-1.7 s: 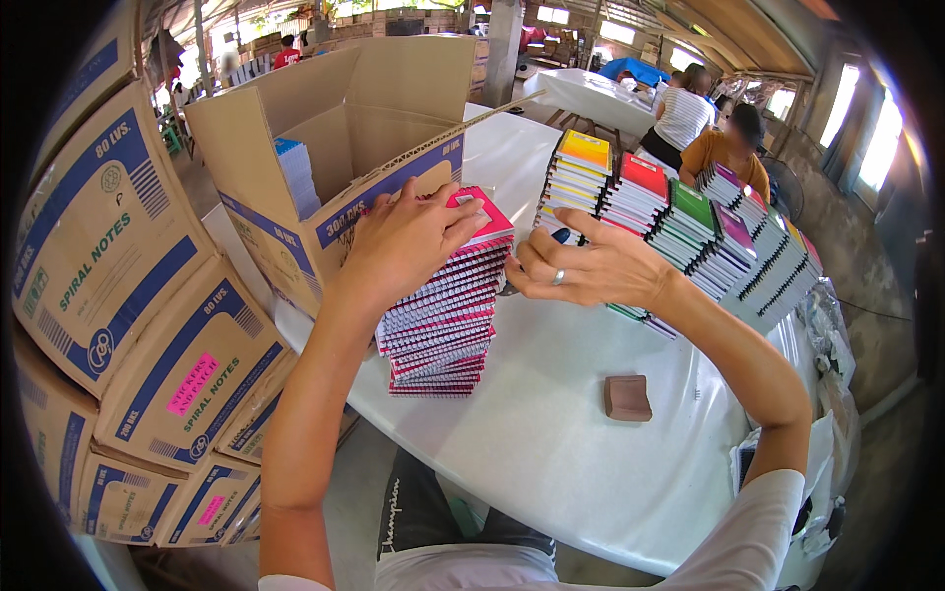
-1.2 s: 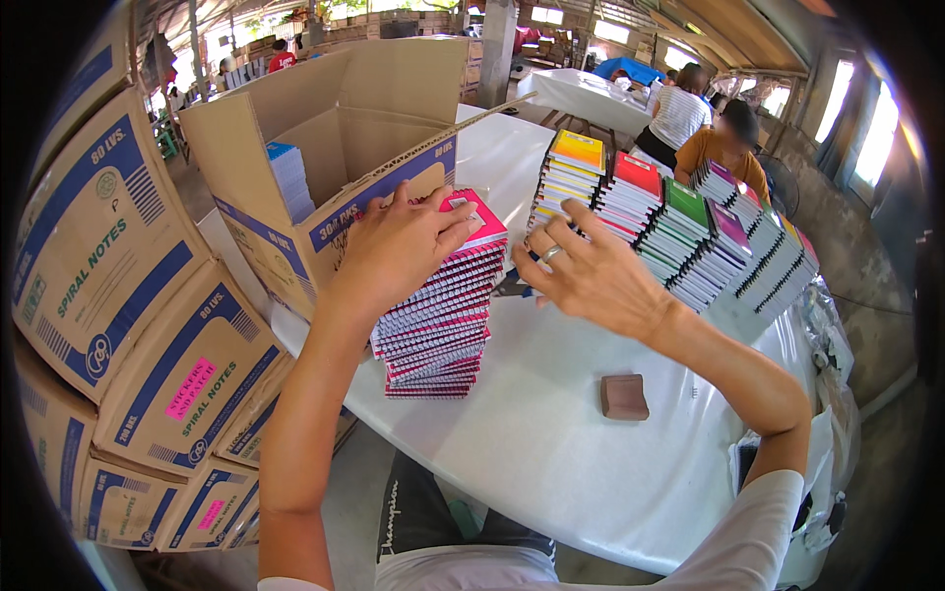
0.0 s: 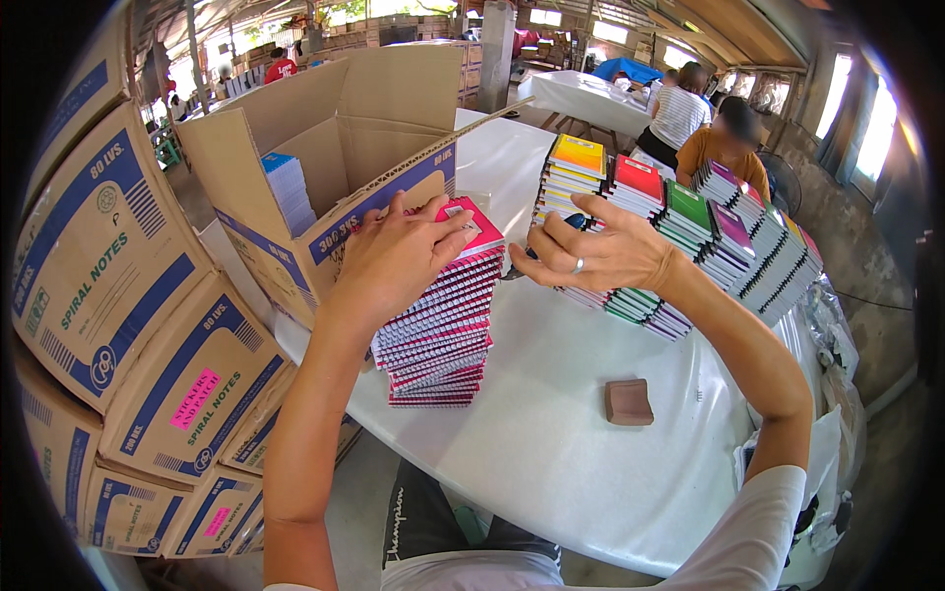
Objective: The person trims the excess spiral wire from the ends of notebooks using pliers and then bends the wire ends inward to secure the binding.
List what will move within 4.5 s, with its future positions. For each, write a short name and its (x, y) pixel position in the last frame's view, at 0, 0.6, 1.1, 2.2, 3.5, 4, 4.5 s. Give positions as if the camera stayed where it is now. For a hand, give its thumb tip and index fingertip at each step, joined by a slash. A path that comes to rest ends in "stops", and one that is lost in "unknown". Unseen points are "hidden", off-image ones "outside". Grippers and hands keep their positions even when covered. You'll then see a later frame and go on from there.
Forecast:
blue-handled cutting pliers: (537, 251) (540, 257) (537, 240) (545, 248) (534, 239) (543, 233) (548, 229)
right hand: (549, 249)/(511, 253) (557, 259)/(528, 242) (551, 239)/(511, 236) (554, 236)/(521, 240) (546, 240)/(515, 230) (547, 258)/(528, 216) (553, 233)/(517, 228)

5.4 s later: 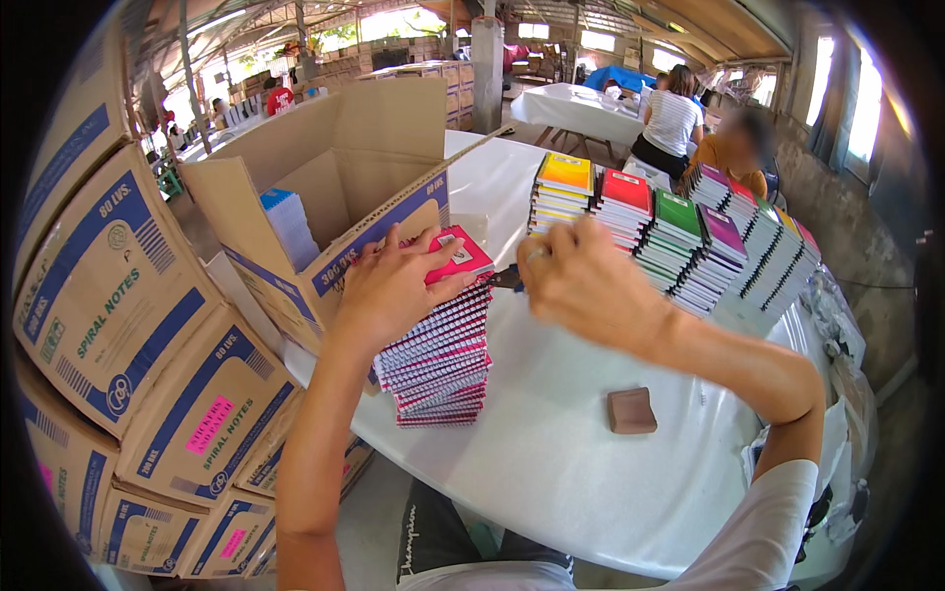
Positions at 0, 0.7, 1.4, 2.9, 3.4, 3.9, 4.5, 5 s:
stack of pink spiral notebooks: (439, 331) (419, 330) (441, 340) (443, 337) (508, 368) (498, 365) (487, 346) (481, 343)
blue-handled cutting pliers: (517, 276) (579, 372) (579, 372) (581, 371) (578, 392) (633, 384) (601, 382) (613, 383)
left hand: (467, 282)/(448, 246) (406, 452)/(387, 421) (392, 400)/(406, 406) (377, 336)/(385, 321) (557, 337)/(584, 251) (568, 326)/(601, 292) (553, 311)/(621, 297) (546, 307)/(613, 299)
right hand: (552, 289)/(548, 261) (521, 341)/(524, 328) (470, 358)/(456, 360) (582, 382)/(586, 367) (563, 400)/(572, 377) (614, 375)/(582, 369) (569, 337)/(495, 367) (571, 344)/(498, 378)

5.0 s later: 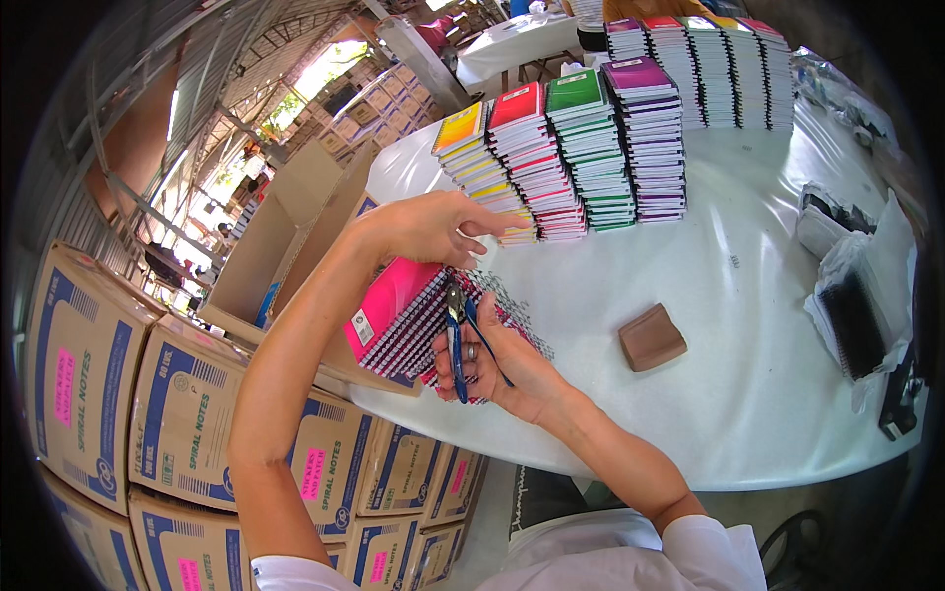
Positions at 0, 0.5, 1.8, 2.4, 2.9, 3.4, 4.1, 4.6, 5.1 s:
blue-handled cutting pliers: (461, 325) (464, 327) (470, 340) (477, 341) (488, 336) (493, 338) (494, 349) stops
left hand: (465, 266)/(528, 221) (461, 259)/(521, 255) (476, 286)/(520, 267) (477, 291)/(520, 282) (481, 291)/(514, 293) (484, 295)/(517, 301) (487, 306)/(510, 296) stops
right hand: (489, 290)/(440, 348) (491, 289)/(444, 351) (499, 305)/(457, 364) (504, 307)/(459, 359) (517, 302)/(476, 357) (521, 314)/(470, 362) (521, 322)/(476, 370) stops

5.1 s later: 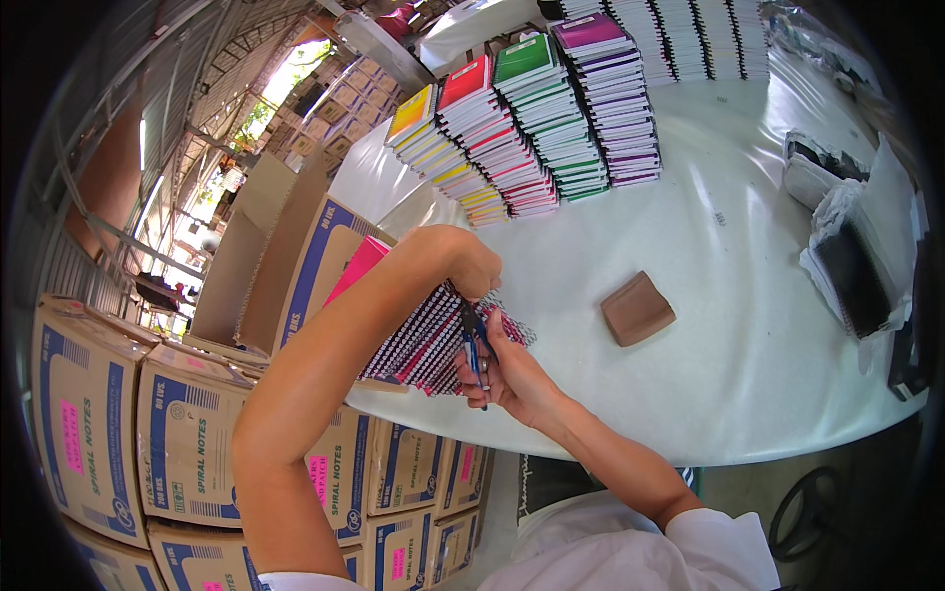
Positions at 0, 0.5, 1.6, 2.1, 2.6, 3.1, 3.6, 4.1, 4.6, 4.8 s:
blue-handled cutting pliers: (472, 340) (475, 347) (485, 348) (494, 349) (488, 360) (489, 356) (491, 360) (497, 355) (502, 359) (497, 370)
left hand: (464, 297)/(486, 287) (472, 296)/(506, 293) (471, 295)/(514, 300) (491, 310)/(510, 302) (490, 307)/(504, 303) (496, 321)/(506, 307) (492, 321)/(509, 310) (495, 327)/(513, 317) stops
right hand: (498, 311)/(459, 363) (502, 316)/(459, 371) (505, 321)/(472, 373) (513, 318)/(485, 371) (510, 327)/(474, 381) (508, 326)/(480, 377) (514, 329)/(475, 378) (514, 328)/(491, 378) (520, 335)/(494, 382) (518, 340)/(484, 388)

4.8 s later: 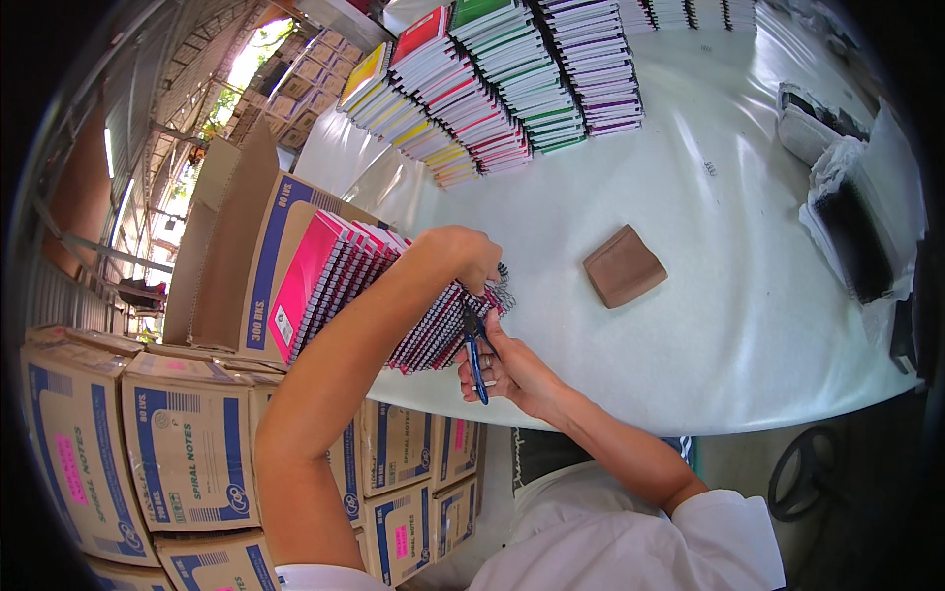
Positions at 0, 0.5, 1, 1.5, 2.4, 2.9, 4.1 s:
blue-handled cutting pliers: (474, 341) (474, 344) (478, 337) (490, 339) (488, 342) (492, 347) (501, 345)
left hand: (470, 296)/(492, 283) (473, 295)/(490, 281) (474, 287)/(498, 280) (483, 295)/(489, 291) (484, 300)/(488, 290) stops
right hand: (494, 307)/(462, 362) (491, 310)/(462, 364) (497, 304)/(472, 357) (507, 301)/(479, 353) (503, 309)/(478, 359) (509, 313)/(481, 363) (516, 310)/(491, 358)

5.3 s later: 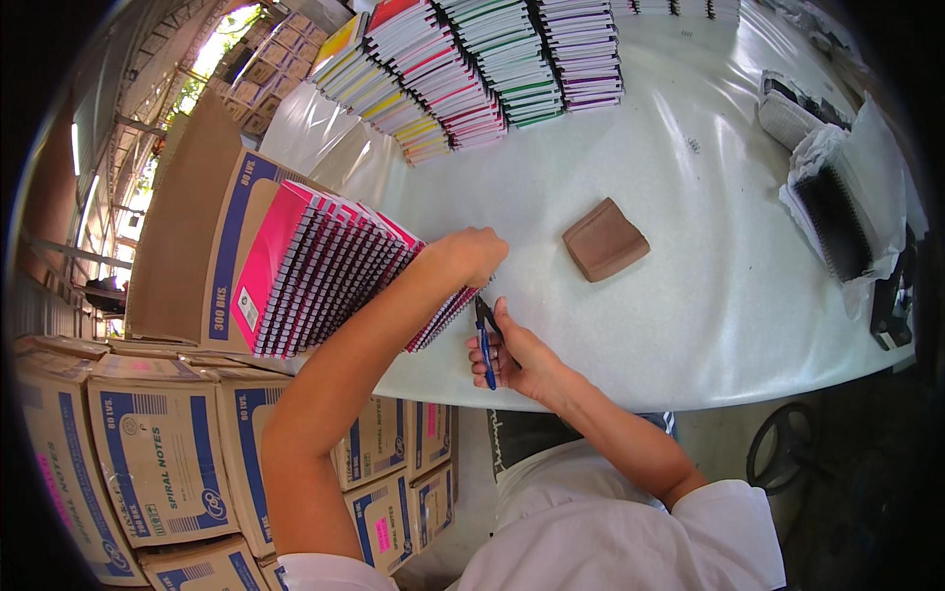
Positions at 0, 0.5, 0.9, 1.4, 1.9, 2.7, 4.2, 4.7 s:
stack of pink spiral notebooks: (341, 272) (343, 269) (345, 264) (347, 260) (349, 261) (348, 277) (375, 253) (408, 191)
blue-handled cutting pliers: (486, 332) (484, 330) (489, 334) (484, 331) (543, 323) (535, 310) (535, 310) (489, 355)
left hand: (469, 275)/(479, 264) (471, 273)/(483, 261) (476, 269)/(491, 255) (478, 267)/(493, 252) (481, 264)/(518, 236) (470, 369)/(478, 331) (440, 330)/(422, 331) (434, 289)/(408, 262)
right hand: (500, 293)/(474, 345) (502, 292)/(472, 343) (503, 290)/(482, 342) (504, 286)/(475, 338) (533, 348)/(572, 306) (501, 293)/(492, 275) (591, 305)/(595, 256) (581, 344)/(528, 316)

